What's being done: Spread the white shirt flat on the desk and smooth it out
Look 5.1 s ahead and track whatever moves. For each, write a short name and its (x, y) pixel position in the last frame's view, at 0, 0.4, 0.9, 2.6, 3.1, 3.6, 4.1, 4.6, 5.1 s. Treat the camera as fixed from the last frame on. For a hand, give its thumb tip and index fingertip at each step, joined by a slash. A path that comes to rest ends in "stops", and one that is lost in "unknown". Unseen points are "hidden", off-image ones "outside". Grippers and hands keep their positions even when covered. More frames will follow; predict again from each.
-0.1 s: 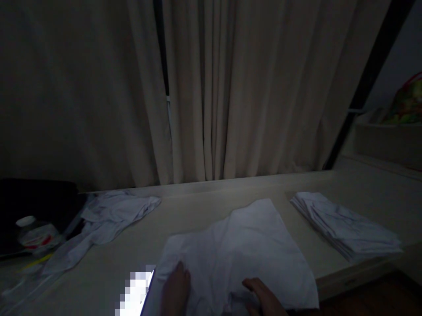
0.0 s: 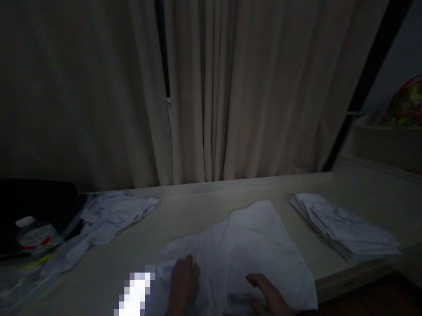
white long-sleeved shirt: (238, 263) outside outside outside (258, 303) (247, 276) (278, 220) (272, 278) (272, 282)
right hand: (256, 298)/(247, 277) (300, 263)/(286, 246) (309, 277)/(305, 275) outside/(287, 289) (280, 277)/(278, 279) (259, 279)/(248, 266) (313, 138)/(306, 146) (279, 236)/(274, 223) (277, 288)/(270, 288)

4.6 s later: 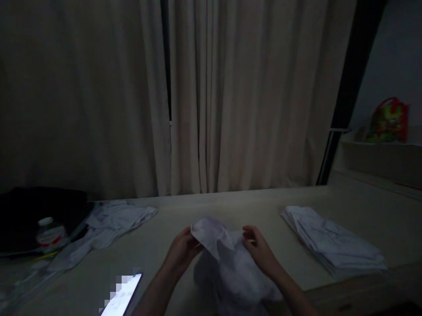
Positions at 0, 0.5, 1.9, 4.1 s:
white long-sleeved shirt: (231, 272) (239, 284) (231, 311) (232, 293)
right hand: (244, 238)/(243, 228) (240, 285)/(236, 287) (253, 314)/(249, 300) (257, 278)/(255, 259)

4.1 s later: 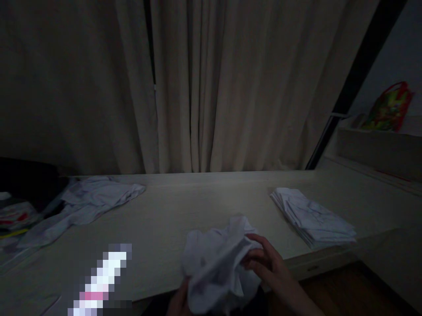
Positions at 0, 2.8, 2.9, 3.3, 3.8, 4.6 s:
white long-sleeved shirt: (221, 265) (202, 248) (202, 248) (200, 224) (202, 226) (203, 228)
right hand: (250, 257)/(247, 238) (254, 265)/(254, 263) (243, 246)/(242, 242) (210, 207)/(205, 199) (210, 207)/(209, 207) (212, 203)/(213, 202)

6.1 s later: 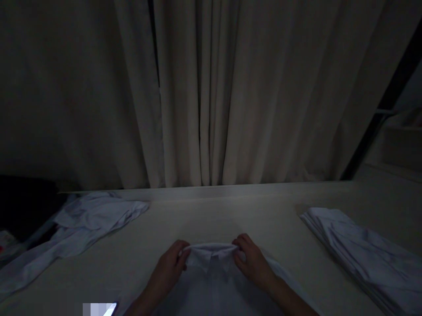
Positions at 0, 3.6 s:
right hand: (238, 253)/(232, 248) (312, 281)/(295, 278)

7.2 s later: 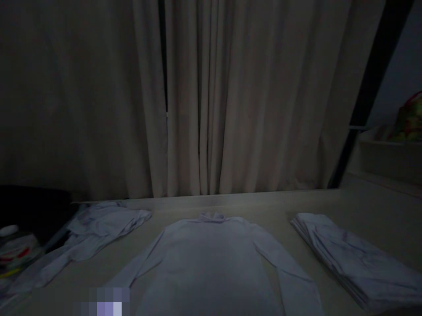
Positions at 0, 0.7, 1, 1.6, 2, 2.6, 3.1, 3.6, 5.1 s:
white long-sleeved shirt: hidden (210, 283) (210, 283) (214, 261) (213, 256) (215, 251) (210, 250) (217, 248) (214, 251)

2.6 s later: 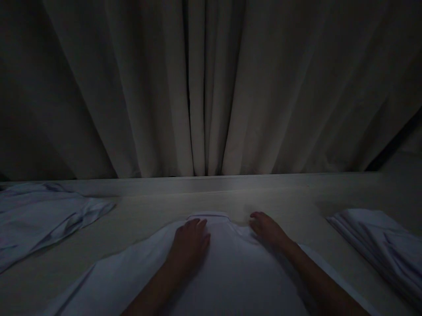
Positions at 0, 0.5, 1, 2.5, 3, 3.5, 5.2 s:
white long-sleeved shirt: (218, 281) (208, 274) (221, 273) (215, 275) (212, 280) (209, 287) (232, 270)
left hand: (205, 233)/(204, 219) (263, 275)/(245, 239) (260, 255)/(244, 230) (256, 240)/(237, 222) (261, 248)/(240, 222) (258, 243)/(238, 222) (269, 224)/(264, 219)
right hand: (254, 224)/(252, 217) (327, 251)/(326, 254) unknown

